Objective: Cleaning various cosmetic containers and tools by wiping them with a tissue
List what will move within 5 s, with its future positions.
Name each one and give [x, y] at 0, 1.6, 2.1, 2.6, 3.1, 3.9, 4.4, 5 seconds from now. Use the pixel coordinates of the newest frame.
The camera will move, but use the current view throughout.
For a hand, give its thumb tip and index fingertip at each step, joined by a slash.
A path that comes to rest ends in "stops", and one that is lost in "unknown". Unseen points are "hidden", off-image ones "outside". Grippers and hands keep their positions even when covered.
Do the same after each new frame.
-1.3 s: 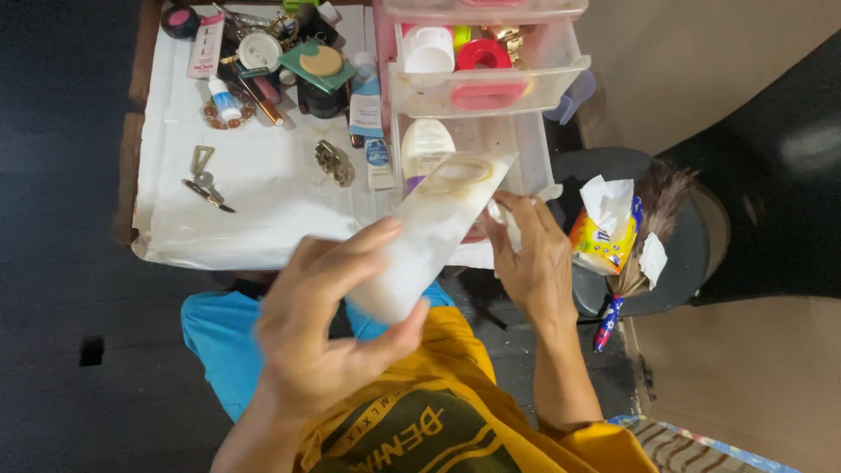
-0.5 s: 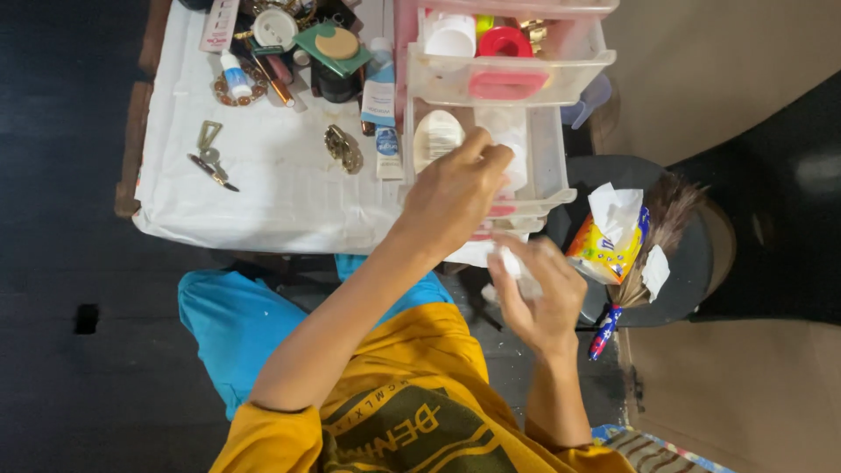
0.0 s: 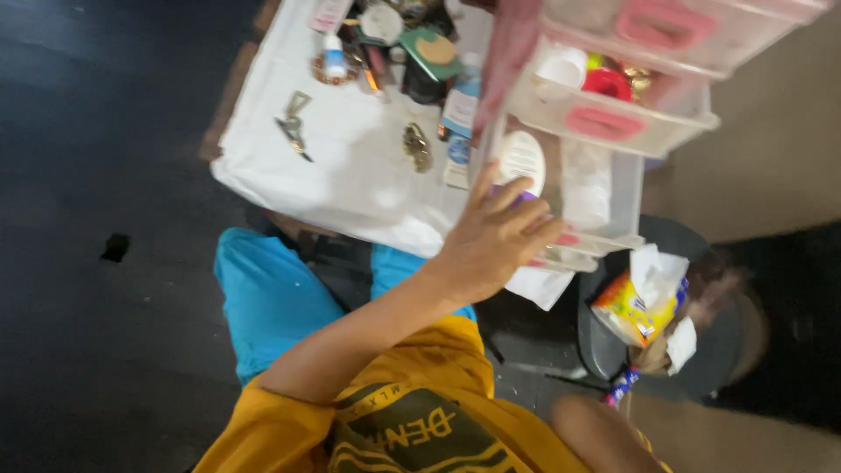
black and copper mascara tube: [365, 68] [334, 112] [280, 165] [212, 201] [256, 207] [299, 221] [309, 234] [298, 221]
crumpled white tissue: hidden hidden hidden [293, 190] [278, 208] [302, 208] [325, 201] [301, 220]
left hand: [549, 227]/[557, 224] [335, 146]/[325, 125] [278, 212]/[296, 184] [233, 257]/[228, 224] [258, 251]/[242, 225] [291, 264]/[291, 242] [294, 268]/[305, 246] [307, 254]/[274, 258]

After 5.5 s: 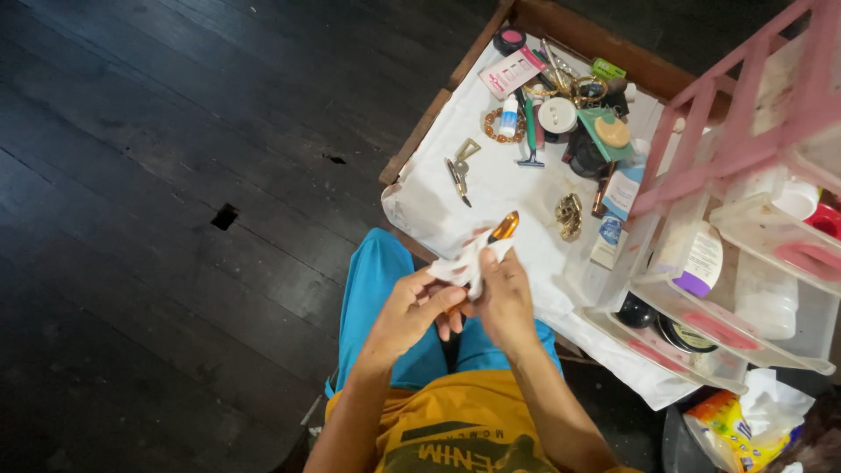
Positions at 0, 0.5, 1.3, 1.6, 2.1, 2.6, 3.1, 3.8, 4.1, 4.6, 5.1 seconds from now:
black and copper mascara tube: [482, 259] [491, 259] [489, 260] [489, 253] [487, 247] [445, 288] [434, 288] [401, 270] [428, 286] stops
crumpled white tissue: [468, 263] [488, 251] [485, 252] [475, 264] [473, 269] [447, 305] [437, 314] [445, 314] [435, 308] [443, 322] [439, 328]
left hand: [463, 292]/[466, 281] [468, 292]/[464, 280] [470, 295]/[463, 279] [471, 301]/[476, 283] [457, 298]/[440, 277] [444, 285]/[442, 277] [432, 281]/[427, 269] [386, 257]/[388, 245] [426, 273]/[425, 264] [418, 269]/[418, 258] [416, 269]/[418, 259]
right hand: [490, 250]/[479, 238] [510, 242]/[508, 224] [506, 244]/[501, 225] [494, 256]/[481, 242] [481, 264]/[467, 256] [433, 297]/[435, 295] [432, 305]/[432, 308] [439, 307]/[436, 309] [436, 308]/[437, 309] [436, 312]/[425, 291] [432, 307]/[419, 297]

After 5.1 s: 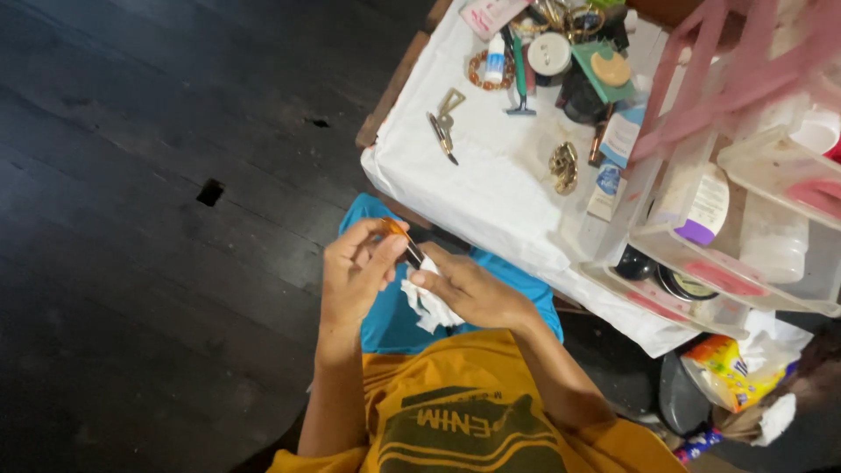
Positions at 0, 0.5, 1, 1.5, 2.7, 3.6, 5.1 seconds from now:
black and copper mascara tube: [413, 254] [397, 247] [390, 246] [409, 257] stops
crumpled white tissue: [428, 296] [418, 286] [427, 289] [425, 289] [425, 284] [415, 272] [410, 288]
left hand: [398, 236]/[400, 225] [383, 231]/[386, 216] [371, 239]/[372, 210] [395, 245]/[394, 217] [421, 258]/[408, 234] [405, 249]/[399, 230] [409, 257]/[405, 241]
right hand: [419, 275]/[405, 265] [409, 263]/[399, 265] [416, 255]/[399, 273] [409, 271]/[393, 255] [416, 283]/[413, 275] [408, 289]/[412, 258] [408, 276]/[402, 273]

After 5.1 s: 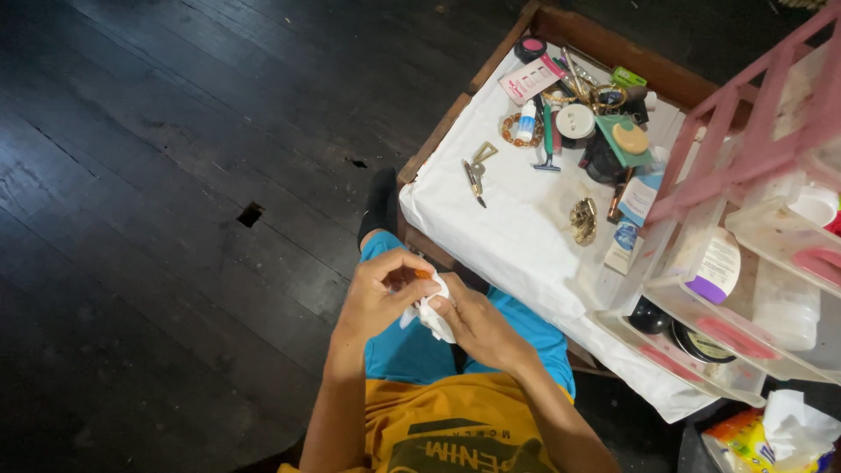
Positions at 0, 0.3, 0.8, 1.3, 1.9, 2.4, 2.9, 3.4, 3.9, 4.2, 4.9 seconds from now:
black and copper mascara tube: [434, 285] [412, 276] [410, 278] [411, 278] [420, 284] [422, 287] [425, 288] [442, 280] [502, 258] [492, 279] [487, 266]
crumpled white tissue: [432, 309] [438, 312] [438, 314] [434, 312] [424, 309] [429, 310] [428, 321] [434, 311] [485, 265] [505, 264] [494, 258]
left hand: [434, 280]/[432, 266] [404, 263]/[399, 252] [404, 259]/[394, 257] [408, 260]/[395, 260] [422, 268]/[407, 264] [428, 271]/[411, 267] [414, 280]/[418, 256] [418, 269]/[412, 241] [461, 292]/[463, 280] [463, 305]/[464, 292] [455, 292]/[467, 299]
right hand: [432, 297]/[426, 295] [440, 301]/[435, 306] [437, 304]/[436, 306] [434, 303]/[432, 306] [423, 300]/[422, 300] [426, 304]/[428, 300] [424, 299]/[420, 309] [447, 278]/[435, 279] [503, 266]/[512, 239] [531, 256]/[533, 234] [517, 248]/[513, 226]

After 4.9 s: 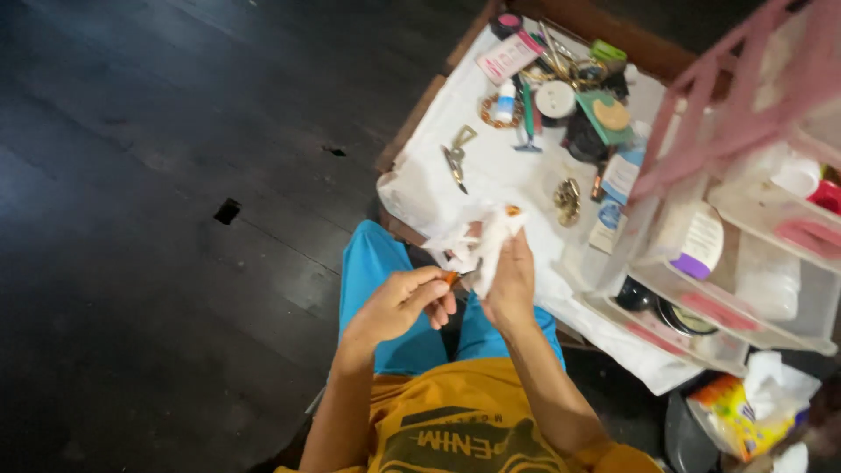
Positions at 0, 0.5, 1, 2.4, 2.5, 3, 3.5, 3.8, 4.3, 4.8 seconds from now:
black and copper mascara tube: [476, 255] [460, 261] [484, 258] [485, 253] [483, 255] [476, 255] [479, 276] [466, 260] stops
crumpled white tissue: [482, 246] [488, 240] [495, 252] [480, 256] [477, 260] [490, 247] [496, 249] [481, 246] [462, 253] [465, 247]
left hand: [444, 283]/[457, 289] [450, 286]/[441, 269] [458, 299]/[454, 286] [460, 295]/[463, 306] [459, 301]/[456, 301] [453, 301]/[438, 277] [458, 307]/[462, 302] [451, 301]/[437, 282] [451, 299]/[448, 288] [445, 298]/[426, 271]
right hand: [505, 234]/[500, 212] [514, 227]/[506, 208] [525, 241]/[517, 220] [497, 249]/[491, 225] [496, 247]/[487, 225] [514, 238]/[506, 216] [524, 228]/[513, 218] [506, 234]/[501, 216] [482, 243]/[471, 228] [491, 238]/[490, 212]

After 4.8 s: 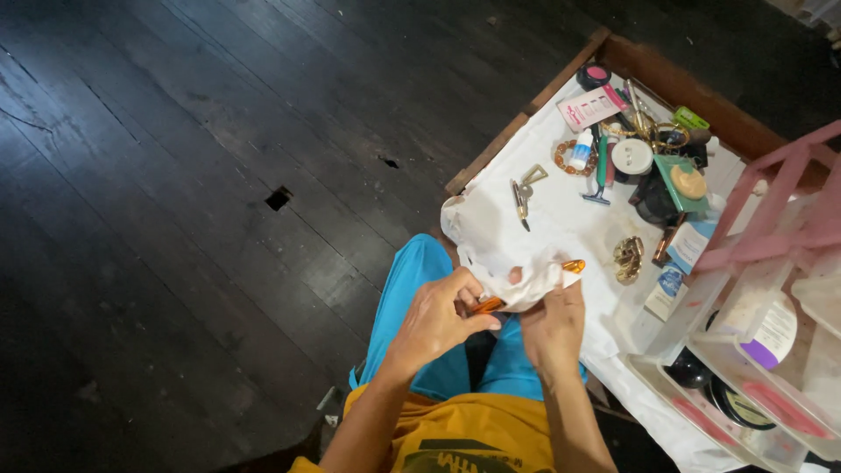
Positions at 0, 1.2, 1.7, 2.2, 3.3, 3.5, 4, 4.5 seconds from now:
black and copper mascara tube: [526, 289] [499, 322] [472, 313] [459, 303] [488, 321] [486, 311] [493, 329] [547, 311]
crumpled white tissue: [523, 281] [491, 347] [490, 361] [491, 358] [500, 355] [497, 350] [496, 357] [534, 315]
left hand: [494, 327]/[479, 297] [484, 295]/[489, 271] [483, 296]/[472, 289] [463, 278]/[450, 278] [479, 316]/[490, 287] [483, 311]/[485, 274] [487, 315]/[487, 291] [482, 305]/[483, 301]
right hand: [552, 279]/[555, 253] [497, 320]/[480, 307] [487, 344]/[471, 323] [493, 343]/[477, 326] [500, 334]/[484, 339] [496, 330]/[482, 333] [494, 332]/[473, 321] [564, 295]/[541, 283]

